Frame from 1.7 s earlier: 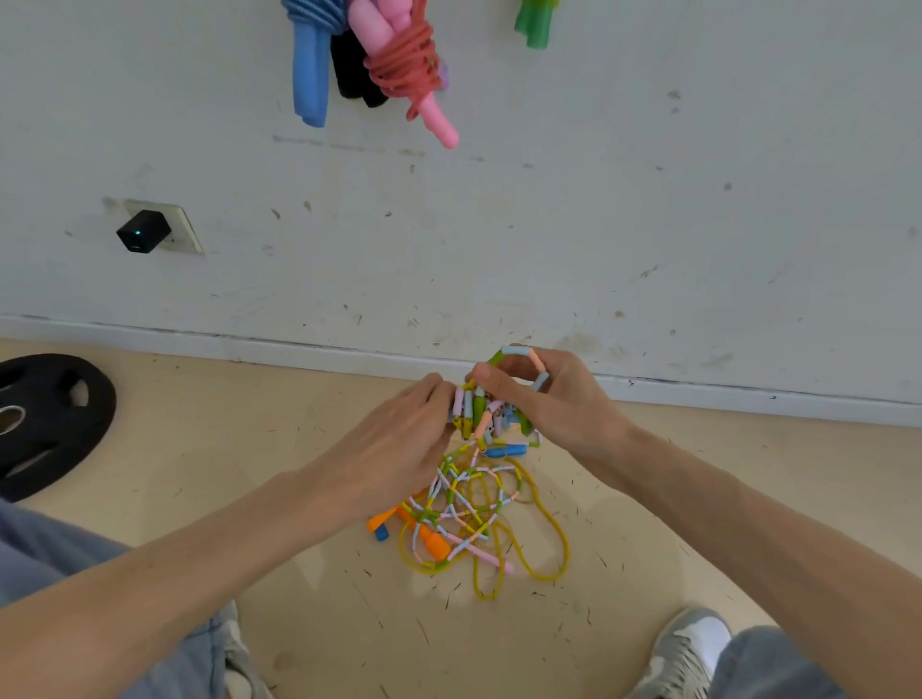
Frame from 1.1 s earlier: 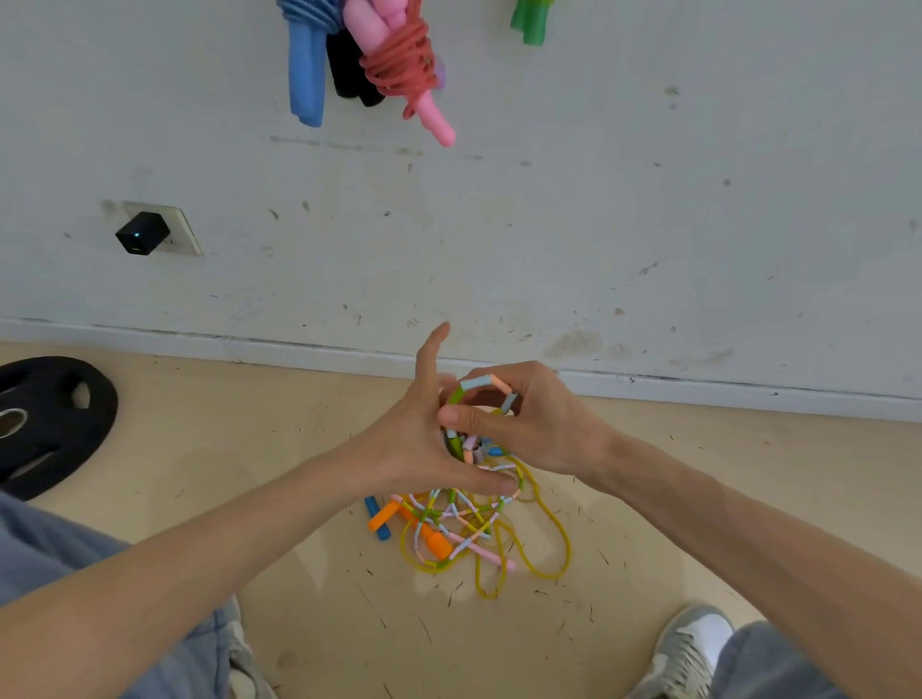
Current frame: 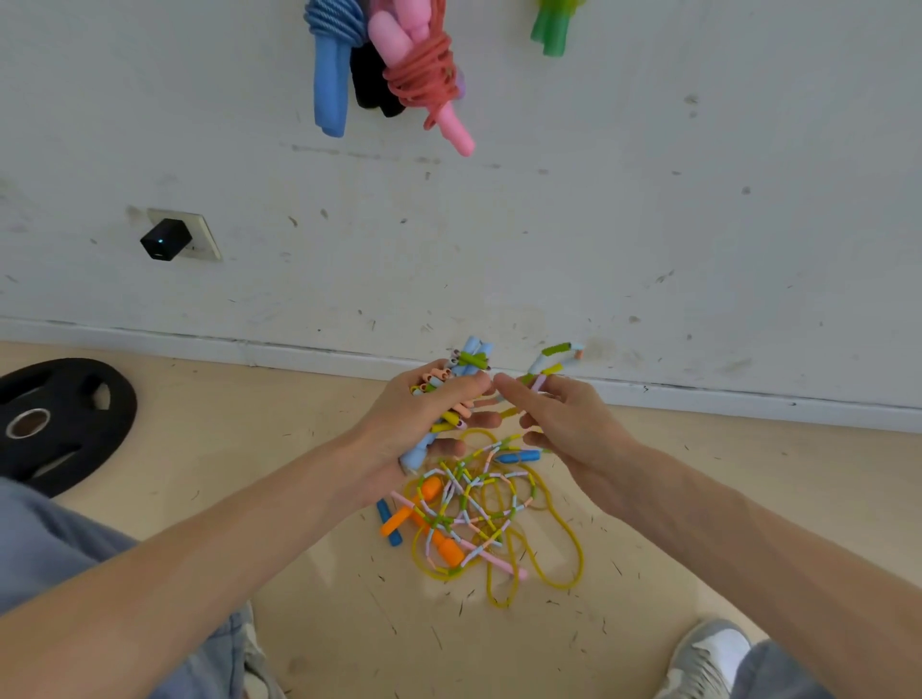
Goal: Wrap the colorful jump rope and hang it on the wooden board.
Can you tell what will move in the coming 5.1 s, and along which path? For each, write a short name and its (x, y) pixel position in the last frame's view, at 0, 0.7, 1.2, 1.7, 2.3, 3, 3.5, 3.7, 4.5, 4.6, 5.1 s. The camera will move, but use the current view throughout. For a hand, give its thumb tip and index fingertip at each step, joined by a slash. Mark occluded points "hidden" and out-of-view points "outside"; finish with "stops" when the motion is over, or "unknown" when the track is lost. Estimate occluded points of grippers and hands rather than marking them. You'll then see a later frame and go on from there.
beaded jump rope with light blue handles: (449, 401) (479, 403) (435, 403) (449, 395) (449, 397) (455, 400) (463, 405) (462, 399) (456, 370) (456, 371) (473, 397)
left hand: (490, 374)/(494, 373) (506, 375)/(514, 384) (454, 360)/(461, 393) (457, 344)/(470, 384) (463, 351)/(473, 384) (464, 326)/(477, 385) (480, 350)/(496, 384) (487, 372)/(498, 356) (472, 351)/(478, 342) (473, 354)/(481, 341) (485, 398)/(487, 380)
right hand: (499, 374)/(505, 397) (569, 380)/(561, 380) (532, 331)/(498, 339) (534, 314)/(487, 338) (510, 341)/(484, 343) (483, 368)/(488, 343) (507, 354)/(501, 350) (510, 347)/(502, 355) (483, 362)/(486, 338) (483, 366)/(489, 342) (491, 372)/(496, 322)

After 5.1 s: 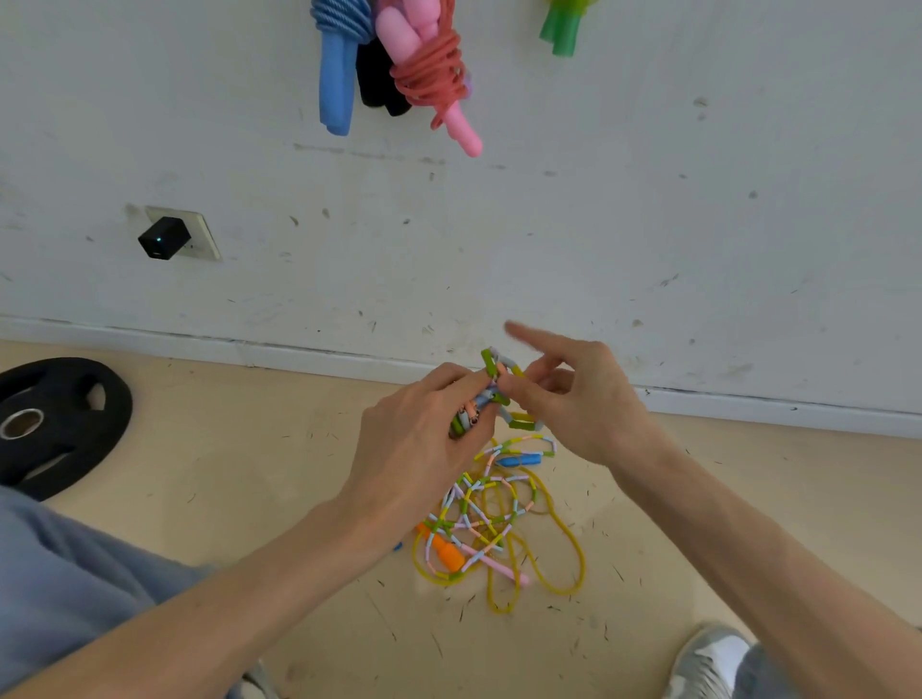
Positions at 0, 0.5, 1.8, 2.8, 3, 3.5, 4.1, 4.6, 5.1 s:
beaded jump rope with light blue handles: (480, 402) (461, 393) (480, 413) (484, 406) (464, 397) (459, 416) (458, 430) (444, 396) (457, 418)
left hand: (493, 403)/(495, 385) (497, 373)/(492, 384) (507, 420)/(529, 351) (504, 413)/(522, 407) (486, 396)/(498, 392) (489, 353)/(490, 362) (510, 412)/(491, 408) (493, 394)/(466, 385) (489, 368)/(484, 411)
right hand: (498, 377)/(503, 326) (506, 369)/(514, 366) (515, 408)/(505, 411) (547, 347)/(538, 365) (529, 346)/(508, 358) (507, 362)/(502, 356) (552, 321)/(542, 323) (498, 379)/(500, 378) (540, 335)/(526, 362)

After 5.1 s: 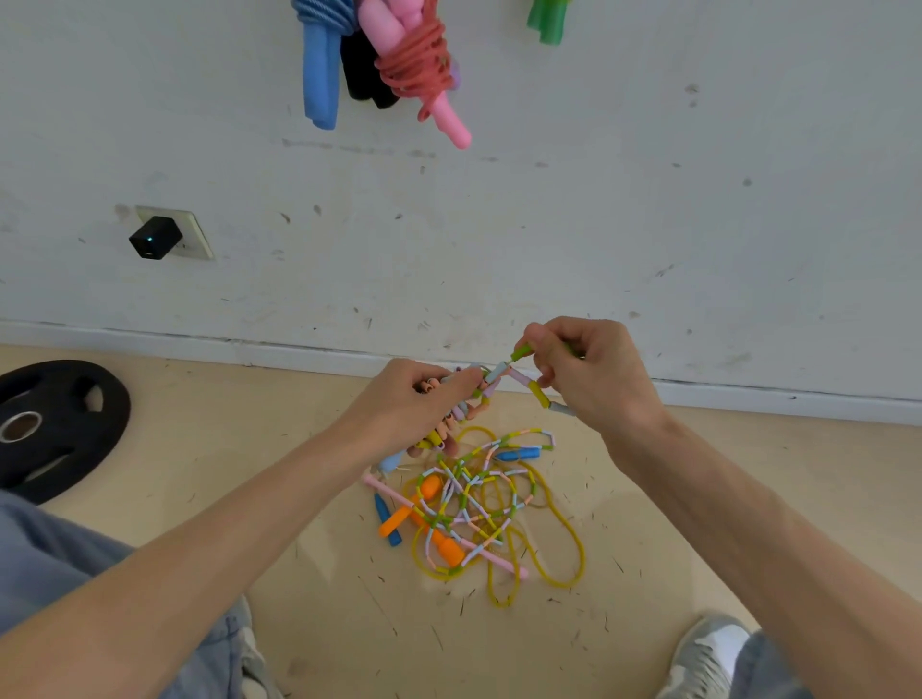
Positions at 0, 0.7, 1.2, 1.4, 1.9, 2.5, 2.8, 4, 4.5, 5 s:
beaded jump rope with light blue handles: (449, 412) (446, 395) (453, 386) (437, 385) (444, 445) (458, 450) (521, 366) (569, 2) stops
left hand: (481, 362)/(477, 405) (467, 375)/(477, 391) (470, 358)/(469, 374) (455, 362)/(457, 388) (468, 383)/(474, 419) (496, 404)/(502, 423) (529, 343)/(542, 301) outside outside (475, 24)/outside
right hand: (532, 327)/(518, 355) (492, 390)/(495, 407) (560, 360)/(527, 350) (514, 372)/(511, 350) (517, 351)/(528, 386) (548, 288)/(573, 320) (523, 212)/(525, 268) outside outside outside

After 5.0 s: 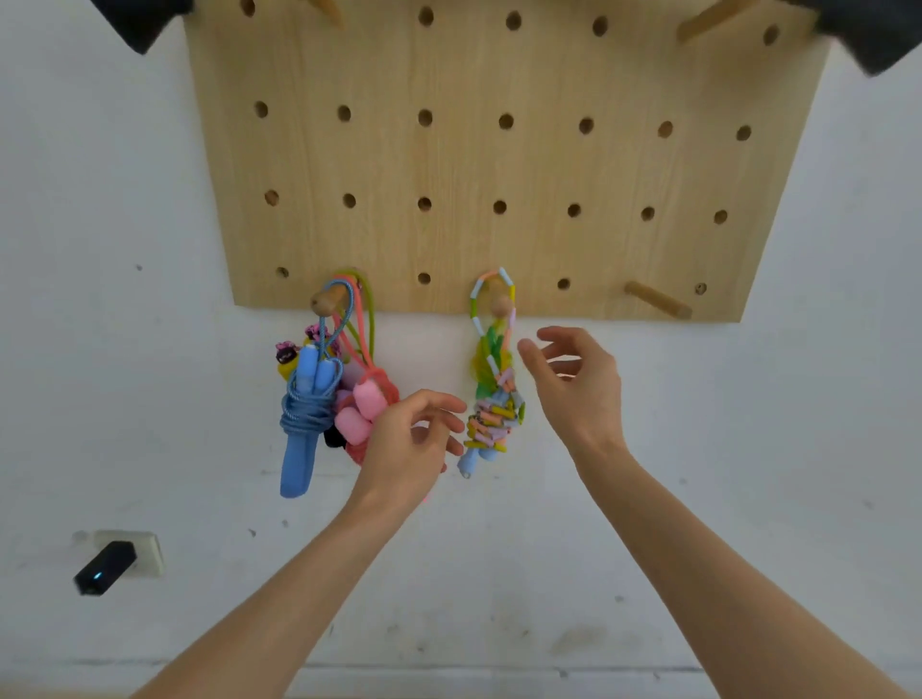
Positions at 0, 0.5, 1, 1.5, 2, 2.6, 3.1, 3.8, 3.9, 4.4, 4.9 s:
left hand: (427, 425)/(462, 412) outside outside outside outside outside outside outside outside outside outside
right hand: (531, 338)/(539, 335) outside outside outside outside outside outside outside outside outside outside

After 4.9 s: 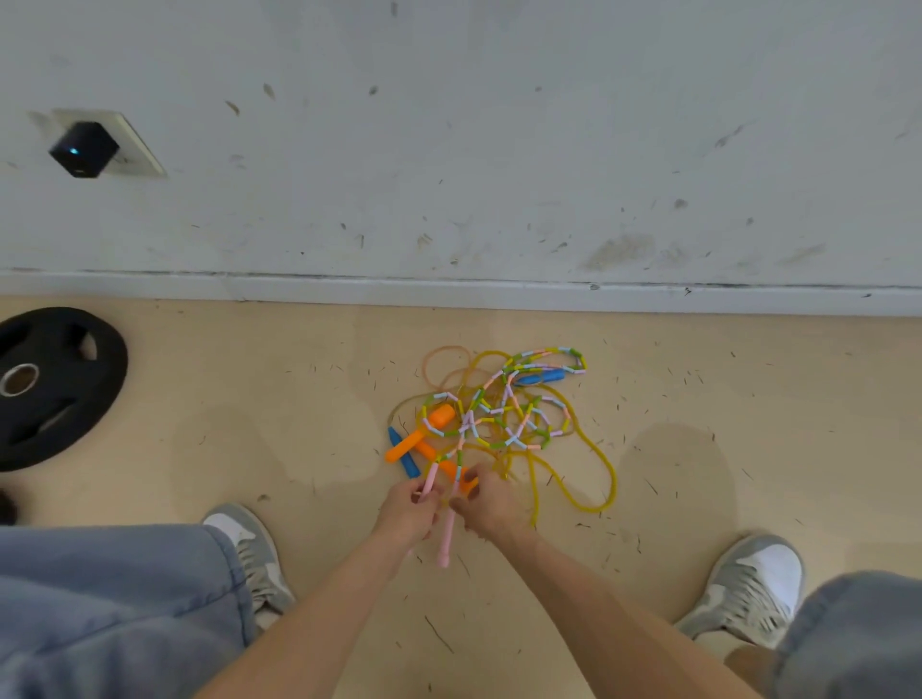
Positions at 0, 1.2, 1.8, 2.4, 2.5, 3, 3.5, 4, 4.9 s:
beaded jump rope with pink handles: (494, 411) (498, 408) (538, 204) (483, 304) (488, 327) (525, 241) (475, 297) (556, 287) (396, 212)
left hand: (430, 492)/(444, 492) (475, 339)/(478, 378) (464, 234)/(443, 296) (465, 360)/(446, 278) (507, 397)/(469, 322) (495, 218)/(466, 306) (444, 300)/(421, 307) (548, 331)/(549, 327) (366, 223)/(361, 244)
right hand: (456, 497)/(465, 482) (477, 337)/(463, 313) (570, 166)/(572, 220) (510, 362)/(500, 342) (500, 357)/(478, 346) (529, 280)/(512, 313) (487, 299)/(505, 315) (532, 289)/(505, 276) (448, 401)/(461, 406)

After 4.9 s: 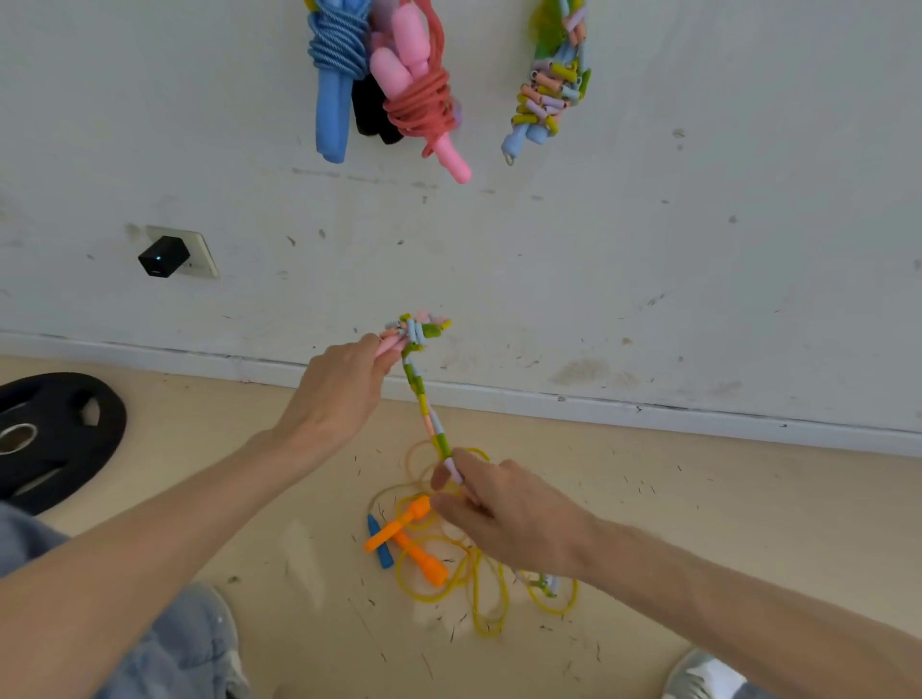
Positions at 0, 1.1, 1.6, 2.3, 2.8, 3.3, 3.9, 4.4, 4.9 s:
beaded jump rope with pink handles: (413, 337) (440, 310) (427, 303) (472, 411) (458, 347) (413, 351) (514, 429) (465, 363) (516, 441)
left hand: (392, 344)/(383, 357) (420, 333)/(417, 343) (408, 325)/(401, 335) (408, 421)/(448, 407) (432, 364)/(436, 372) (379, 359)/(375, 356) (482, 430)/(483, 420) (469, 347)/(434, 417) (511, 454)/(503, 469)
right hand: (442, 482)/(450, 488) (493, 379)/(497, 388) (481, 401)/(488, 424) (468, 400)/(490, 416) (474, 416)/(461, 442) (478, 442)/(478, 434) (515, 393)/(513, 397) (465, 426)/(473, 451) (546, 344)/(548, 364)

